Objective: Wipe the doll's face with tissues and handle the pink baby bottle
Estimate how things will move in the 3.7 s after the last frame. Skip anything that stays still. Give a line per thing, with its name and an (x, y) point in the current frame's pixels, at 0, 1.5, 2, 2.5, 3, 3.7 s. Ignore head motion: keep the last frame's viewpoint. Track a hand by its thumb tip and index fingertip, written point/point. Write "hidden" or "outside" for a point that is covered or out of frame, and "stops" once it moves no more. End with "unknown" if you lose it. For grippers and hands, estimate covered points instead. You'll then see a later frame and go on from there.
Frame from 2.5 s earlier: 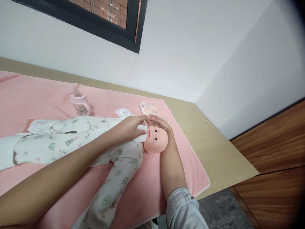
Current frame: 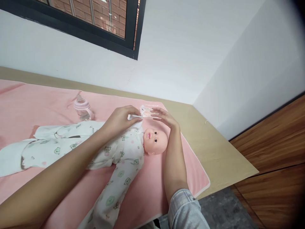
white folded tissue: (135, 117) (155, 111) (147, 110) stops
pink baby bottle: (83, 109) (83, 109) (83, 109) (82, 109) (86, 102) (130, 107)
clear bottle cap: hidden hidden hidden (164, 120) (164, 121) (151, 96)
left hand: (142, 118)/(141, 118) (78, 108)/(73, 96) (82, 112)/(78, 97) (87, 112)/(82, 104) (95, 104)/(89, 93) (132, 116)/(131, 93)
right hand: (154, 115)/(152, 110) (159, 111)/(157, 107) (156, 112)/(154, 109) (163, 118)/(166, 115) (163, 122)/(169, 117) (144, 103)/(154, 84)

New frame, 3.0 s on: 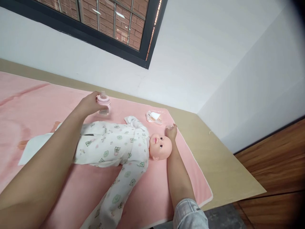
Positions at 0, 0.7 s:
pink baby bottle: (103, 104) (143, 112)
clear bottle cap: (169, 127) (162, 104)
left hand: (109, 106)/(106, 96) (143, 121)/(144, 100)
right hand: (168, 128)/(174, 124) (157, 110)/(166, 94)

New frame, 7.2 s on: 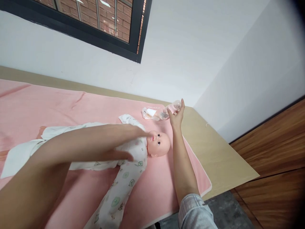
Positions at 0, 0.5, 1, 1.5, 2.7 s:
pink baby bottle: (168, 112) (140, 112) (133, 109) (102, 106) (90, 111)
clear bottle cap: (177, 106) (149, 101) (159, 100) (171, 119) (168, 123)
left hand: (136, 152)/(148, 128) (142, 122)/(138, 96) (133, 117)/(137, 101) (103, 110)/(101, 98) (86, 112)/(73, 92)
right hand: (169, 109)/(182, 99) (137, 114)/(154, 89) (153, 105)/(165, 89) (169, 120)/(174, 114) (169, 121)/(171, 119)

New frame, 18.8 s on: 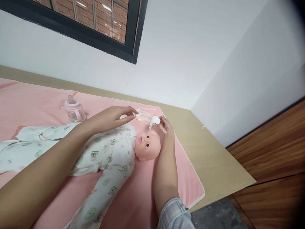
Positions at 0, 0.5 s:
white folded tissue: (155, 121) (139, 123)
right hand: (160, 115)/(160, 117) (141, 120)/(142, 114)

